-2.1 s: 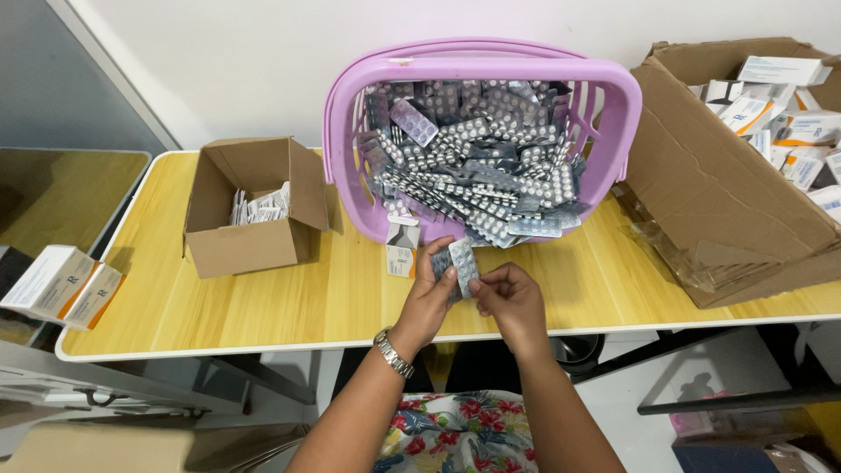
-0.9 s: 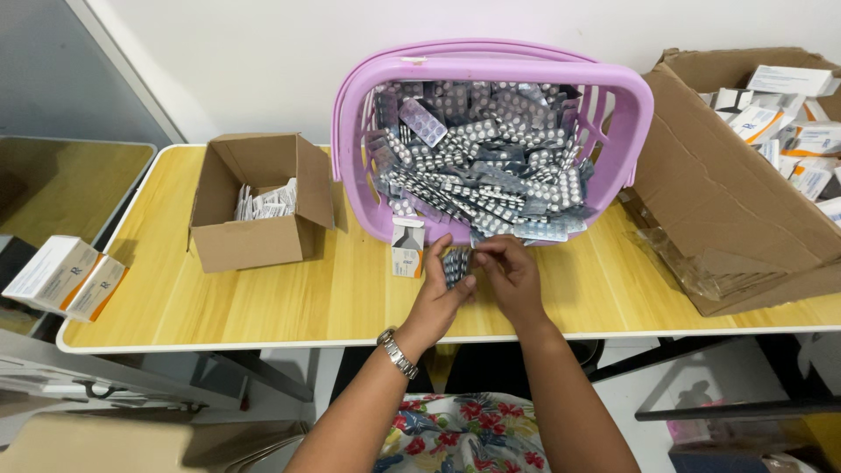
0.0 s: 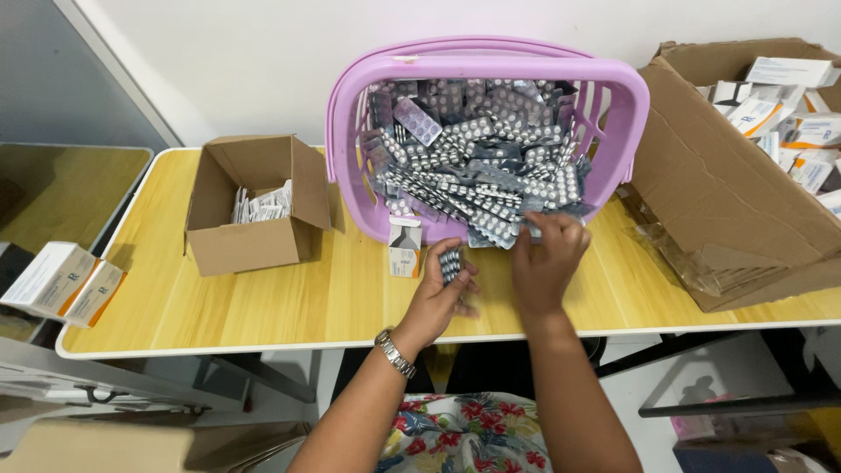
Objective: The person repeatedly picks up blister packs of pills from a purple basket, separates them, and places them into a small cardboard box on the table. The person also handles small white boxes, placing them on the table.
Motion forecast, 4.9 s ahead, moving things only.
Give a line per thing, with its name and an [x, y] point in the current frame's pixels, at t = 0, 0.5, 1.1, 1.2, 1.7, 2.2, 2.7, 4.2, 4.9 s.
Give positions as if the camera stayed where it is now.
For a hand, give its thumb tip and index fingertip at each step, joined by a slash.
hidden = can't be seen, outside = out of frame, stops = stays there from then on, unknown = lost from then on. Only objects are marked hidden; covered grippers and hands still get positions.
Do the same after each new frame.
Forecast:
silver blister pack: hidden [543, 210] [467, 263] [466, 266] [502, 268] hidden hidden hidden hidden
silver blister pack: hidden hidden hidden hidden hidden [566, 186] [568, 184] [470, 262] hidden
right hand: [523, 230]/[528, 215] [546, 213]/[553, 204] [480, 296]/[479, 293] [477, 302]/[476, 297] [519, 278]/[530, 268] [476, 264]/[478, 254] [551, 194]/[576, 173] [472, 299]/[471, 281] [577, 201]/[574, 189]

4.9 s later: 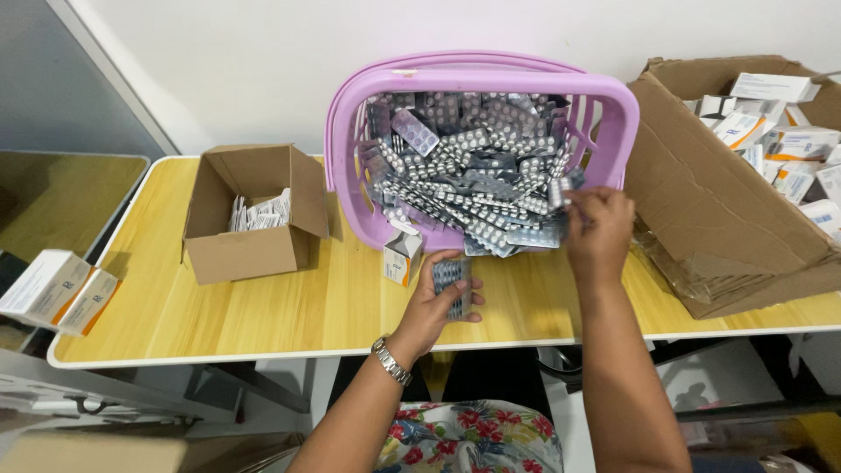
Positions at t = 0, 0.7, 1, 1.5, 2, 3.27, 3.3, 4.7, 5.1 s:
stack of silver blister packs: [452, 284] [451, 283] [446, 277] [441, 274] [445, 279] [463, 282] [465, 282] [453, 310] [446, 304]
small white and orange medicine carton: [402, 259] [402, 259] [402, 259] [402, 259] [402, 259] [402, 259] [402, 259] [417, 256] [426, 265]
silver blister pack: [561, 192] [520, 233] [477, 275] hidden hidden hidden hidden hidden hidden
left hand: [462, 283]/[457, 255] [463, 284]/[457, 255] [467, 291]/[449, 253] [463, 287]/[440, 248] [465, 290]/[444, 247] [479, 301]/[461, 249] [479, 302]/[461, 248] [418, 272]/[415, 244] [420, 285]/[417, 248]
right hand: [571, 206]/[568, 195] [541, 235]/[551, 222] [495, 285]/[499, 270] [478, 271]/[489, 252] [504, 192]/[512, 186] [478, 296]/[481, 255] [478, 300]/[482, 253] [440, 313]/[432, 294] [435, 315]/[431, 268]

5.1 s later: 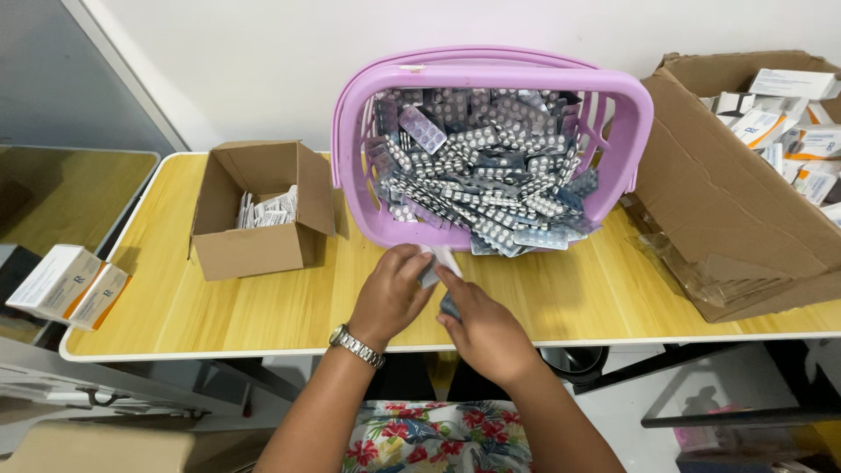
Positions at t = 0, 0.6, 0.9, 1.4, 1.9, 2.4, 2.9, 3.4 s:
stack of silver blister packs: [452, 306] [451, 290] [410, 245] [421, 238] [405, 252] [407, 256] stops
small white and orange medicine carton: [432, 267] [409, 260] [400, 266] [408, 264] [402, 268] [406, 267] stops
left hand: [426, 286]/[424, 249] [428, 280]/[398, 234] [426, 277]/[394, 237] [427, 278]/[392, 234] [423, 278]/[394, 237] [420, 274]/[388, 232] [286, 192]/[278, 178] [258, 216]/[252, 215]
right hand: [440, 318]/[437, 270] [432, 293]/[424, 265] [397, 236]/[394, 215] [410, 228]/[413, 212] [390, 252]/[389, 229] [402, 268]/[399, 241] [400, 275]/[418, 240] [403, 276]/[422, 244]

